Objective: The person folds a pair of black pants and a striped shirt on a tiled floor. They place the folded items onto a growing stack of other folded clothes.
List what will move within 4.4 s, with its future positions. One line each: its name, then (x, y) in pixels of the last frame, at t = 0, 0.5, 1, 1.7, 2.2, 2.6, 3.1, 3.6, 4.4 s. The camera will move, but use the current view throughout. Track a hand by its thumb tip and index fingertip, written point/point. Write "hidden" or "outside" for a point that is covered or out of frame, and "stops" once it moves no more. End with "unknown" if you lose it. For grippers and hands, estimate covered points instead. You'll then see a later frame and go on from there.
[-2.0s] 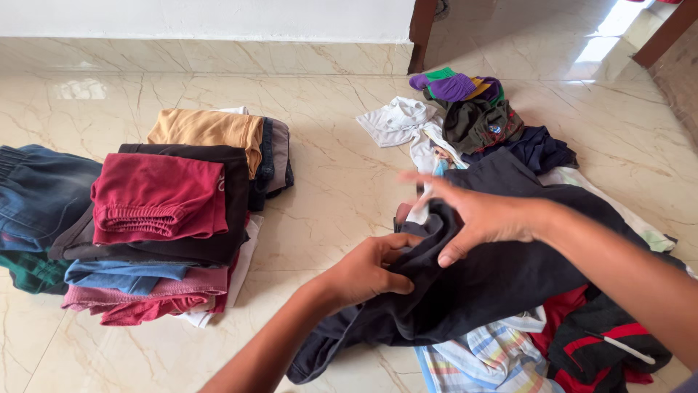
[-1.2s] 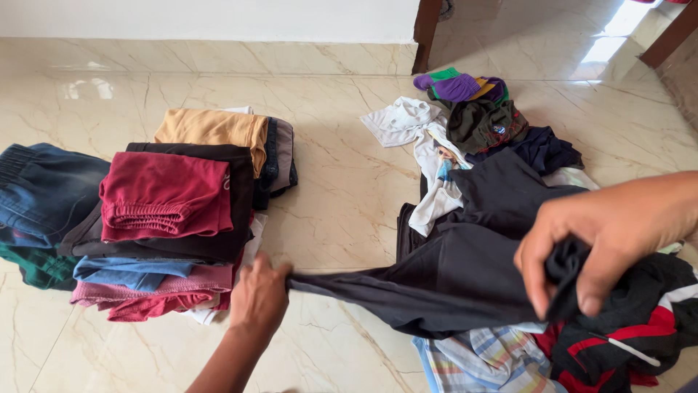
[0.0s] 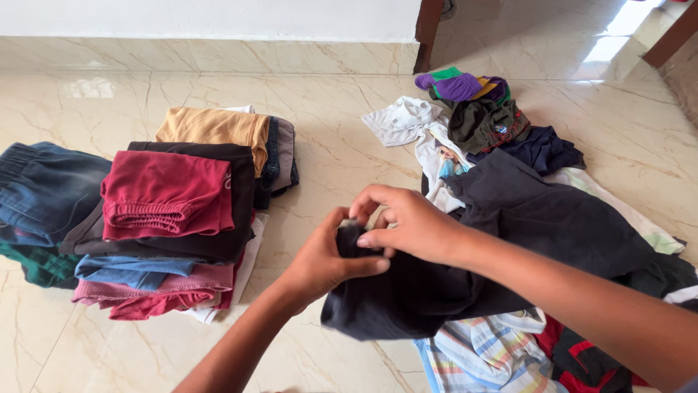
black pants: (491, 218) (441, 251) (451, 242) (481, 284) (474, 286) (464, 283) stops
left hand: (372, 256)/(358, 221) (265, 218)/(248, 223) (256, 214)/(245, 209) (281, 266)/(288, 246) (306, 312)/(276, 294) (262, 293)/(258, 270) (326, 340)/(339, 296) (335, 342)/(340, 298) (338, 338)/(340, 296)
right hand: (365, 240)/(357, 214) (553, 238)/(588, 207) (582, 210)/(607, 200) (619, 291)/(615, 287) (557, 225)/(578, 205) (560, 228)/(576, 212) (558, 192)/(563, 188) (547, 185)/(546, 156) (545, 203)/(551, 210)

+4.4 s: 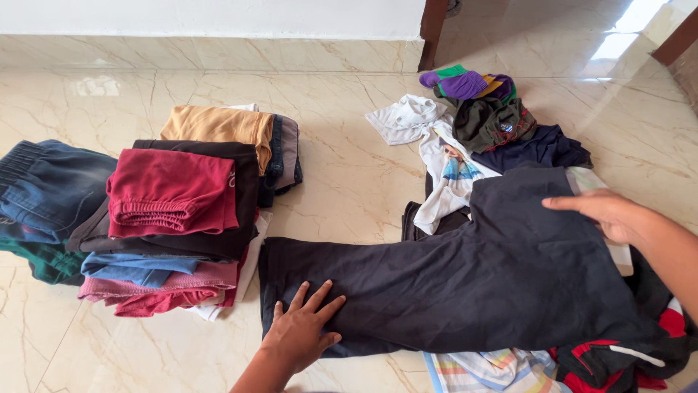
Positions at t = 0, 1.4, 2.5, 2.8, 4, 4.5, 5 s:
black pants: (469, 282) (450, 291) (456, 270) (446, 268) (415, 263) (402, 262) (397, 263)
left hand: (340, 339)/(342, 297) (338, 334)/(339, 298) (313, 325)/(335, 291) (277, 300)/(307, 270) (316, 321)/(330, 276) (330, 325)/(335, 276) (333, 328)/(342, 283)
right hand: (548, 204)/(554, 211) (557, 256)/(570, 235) (586, 215)/(612, 200) (588, 239)/(617, 229) (476, 210)/(474, 190) (468, 248)/(470, 210) (434, 278)/(425, 227)

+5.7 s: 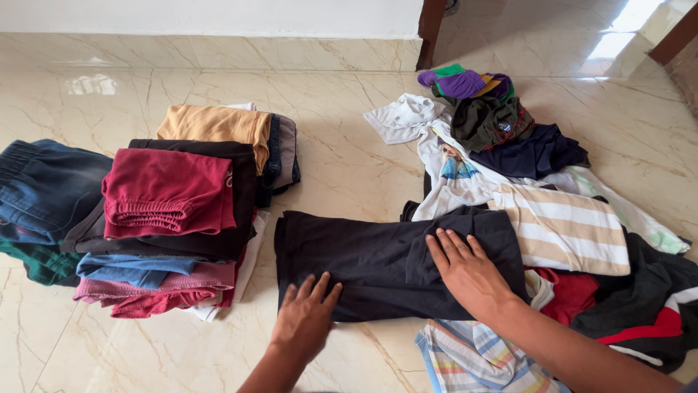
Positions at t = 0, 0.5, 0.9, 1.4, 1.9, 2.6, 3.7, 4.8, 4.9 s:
left hand: (336, 325)/(344, 280) (344, 352)/(357, 296) (343, 356)/(357, 300) (342, 355)/(357, 298) (339, 346)/(354, 296) (331, 342)/(347, 298) (320, 350)/(341, 302) (320, 355)/(340, 306) (324, 356)/(340, 305)
right hand: (452, 266)/(429, 234) (424, 321)/(403, 273) (453, 257)/(464, 225) (472, 257)/(505, 220) (471, 255)/(511, 221) (475, 251)/(505, 224) (495, 256)/(511, 241) (462, 267)/(493, 234) (459, 267)/(496, 234)

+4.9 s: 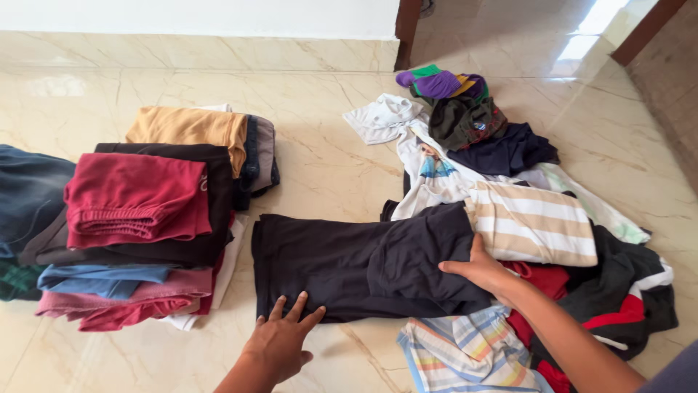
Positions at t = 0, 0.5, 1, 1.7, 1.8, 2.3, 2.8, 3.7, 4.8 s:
black pants: (373, 265) (371, 261) (373, 258) (381, 244) (377, 242) (362, 238) (330, 244) (332, 250) (325, 254)
left hand: (307, 360)/(323, 308) (303, 349)/(321, 301) (309, 340)/(321, 295) (337, 310)/(333, 288) (342, 302)/(335, 287) (340, 233)/(346, 244) (303, 255)/(316, 260) (294, 278)/(281, 255) (299, 247)/(276, 257)
right hand: (441, 265)/(476, 233) (441, 262)/(474, 234) (448, 268)/(446, 225) (446, 234)/(441, 181) (431, 233)/(427, 178) (383, 253)/(375, 193) (370, 264)/(358, 223) (391, 289)/(381, 270) (390, 289)/(383, 266)

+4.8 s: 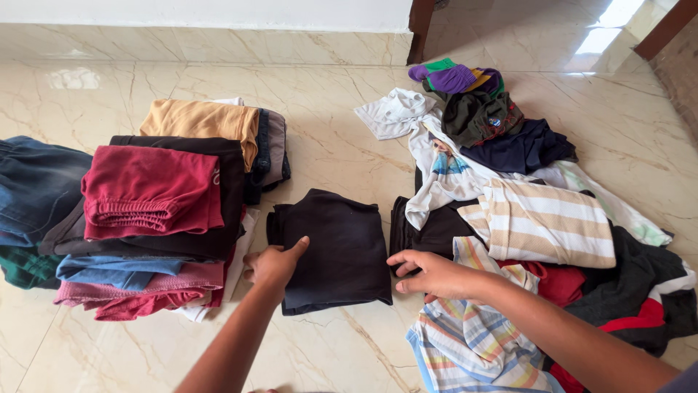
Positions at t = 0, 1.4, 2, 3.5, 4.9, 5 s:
black pants: (333, 250) (338, 247) (376, 204) (392, 216) (390, 223) (388, 225)
folded red shorts: (152, 191) (152, 191) (152, 191) (139, 182) (170, 173) (164, 169)
folded black garment with grey waistband: (171, 243) (171, 243) (171, 243) (171, 243) (91, 220) (96, 221)
left hand: (307, 243)/(284, 253) (316, 241)/(321, 251) (374, 236)/(364, 218) (166, 208)/(141, 205) (236, 237)/(215, 175) (229, 255)/(217, 171)
right hand: (398, 287)/(391, 263) (396, 264)/(404, 241) (414, 220)/(409, 208) (420, 230)/(432, 185) (418, 237)/(431, 190) (417, 237)/(433, 190)

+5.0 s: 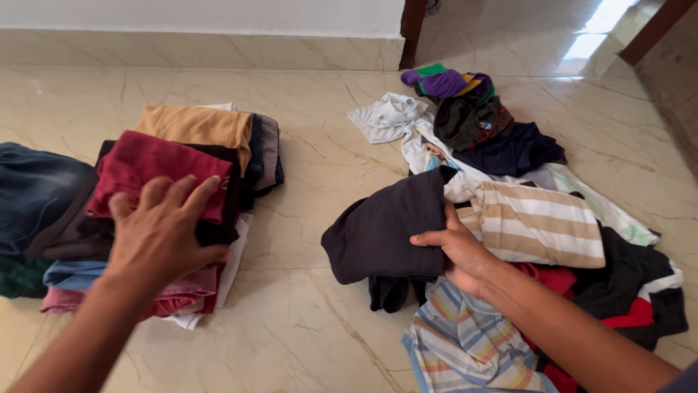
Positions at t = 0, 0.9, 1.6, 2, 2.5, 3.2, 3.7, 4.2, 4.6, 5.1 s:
black pants: (386, 229) (388, 230) (388, 230) (390, 229) (389, 230) (386, 232) (385, 232) (381, 209) (362, 236) (343, 210)
folded red shorts: (161, 175) (169, 178) (163, 178) (136, 153) (117, 213) (131, 217) stops
folded black garment with grey waistband: (93, 227) (208, 231) (207, 213) (175, 188) (168, 260) (142, 274) (127, 279) stops
left hand: (227, 261)/(215, 176) (202, 259)/(199, 188) (182, 227)/(191, 194) (136, 200)/(148, 169) (137, 288)/(149, 238) (195, 241)/(171, 180) (192, 216)/(176, 167) (305, 195)/(343, 209) (326, 225)/(339, 232) (308, 197)/(301, 176)
right hand: (415, 242)/(430, 194) (416, 244)/(427, 196) (417, 241)/(438, 198) (418, 242)/(431, 204) (419, 243)/(427, 203) (415, 244)/(416, 212) (414, 242)/(408, 215) (431, 215)/(409, 216) (410, 240)/(395, 223) (412, 228)/(401, 202)

